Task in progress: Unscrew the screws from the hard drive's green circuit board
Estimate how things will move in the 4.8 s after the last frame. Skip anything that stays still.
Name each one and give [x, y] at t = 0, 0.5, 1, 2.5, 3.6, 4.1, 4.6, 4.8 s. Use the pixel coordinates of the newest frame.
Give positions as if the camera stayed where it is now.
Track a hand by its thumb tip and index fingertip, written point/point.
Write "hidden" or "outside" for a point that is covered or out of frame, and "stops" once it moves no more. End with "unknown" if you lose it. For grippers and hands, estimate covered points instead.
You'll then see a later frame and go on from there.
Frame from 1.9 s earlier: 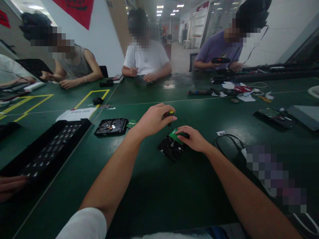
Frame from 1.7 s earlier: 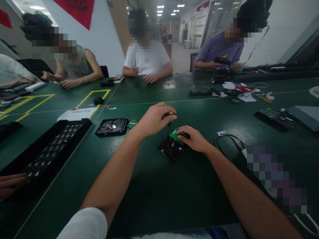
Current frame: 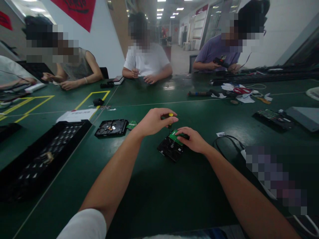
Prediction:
left hand: [178, 119]/[178, 118] [176, 116]/[179, 116] [176, 119]/[176, 114] [177, 116]/[177, 116] [173, 116]/[178, 109] [173, 117]/[179, 109] [176, 119]/[173, 114] [175, 118]/[173, 114]

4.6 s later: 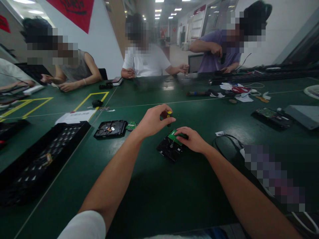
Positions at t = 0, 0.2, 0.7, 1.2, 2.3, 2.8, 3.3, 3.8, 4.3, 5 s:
left hand: [174, 119]/[172, 115] [174, 119]/[172, 114] [173, 117]/[176, 111] [173, 117]/[178, 113] [171, 115]/[176, 108] [171, 117]/[176, 108] [170, 116]/[175, 108] [172, 116]/[175, 111] [175, 118]/[177, 112] [172, 116]/[175, 106]

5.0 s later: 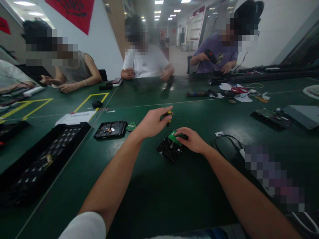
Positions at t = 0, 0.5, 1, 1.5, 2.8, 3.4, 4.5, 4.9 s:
left hand: [171, 117]/[175, 107] [173, 121]/[177, 111] [173, 119]/[175, 111] [173, 118]/[175, 112] [173, 120]/[177, 114] [174, 120]/[175, 115] [175, 121]/[175, 115] [172, 120]/[176, 111]

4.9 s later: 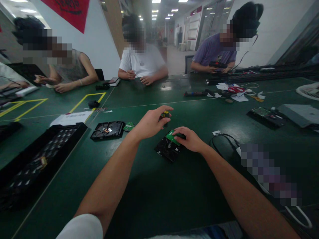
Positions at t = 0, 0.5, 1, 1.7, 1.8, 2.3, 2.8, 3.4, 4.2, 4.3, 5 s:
left hand: [169, 119]/[174, 110] [172, 120]/[172, 115] [171, 118]/[177, 111] [170, 119]/[176, 114] [168, 118]/[176, 112] [171, 118]/[173, 114] [173, 120]/[164, 117] [165, 117]/[173, 112] [170, 118]/[173, 111] [168, 118]/[172, 109] [173, 121]/[172, 119]

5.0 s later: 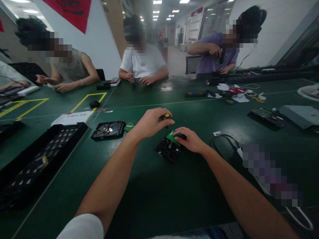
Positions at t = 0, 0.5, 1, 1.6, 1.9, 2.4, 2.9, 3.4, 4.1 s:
left hand: [174, 122]/[173, 119] [171, 120]/[176, 117] [174, 123]/[170, 119] [174, 123]/[166, 118] [171, 121]/[176, 115] [175, 124]/[171, 119] [169, 119]/[175, 113] [168, 119]/[177, 111] [168, 119]/[176, 115]

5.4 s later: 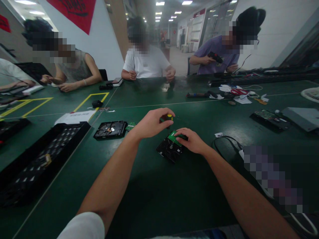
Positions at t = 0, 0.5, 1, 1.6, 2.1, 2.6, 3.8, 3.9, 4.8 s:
left hand: [172, 122]/[176, 117] [172, 120]/[173, 114] [175, 123]/[176, 118] [174, 116]/[175, 116] [176, 118]/[172, 118] [175, 116]/[171, 118] [174, 113]/[172, 118] [172, 111]/[174, 117] [173, 115]/[175, 117]

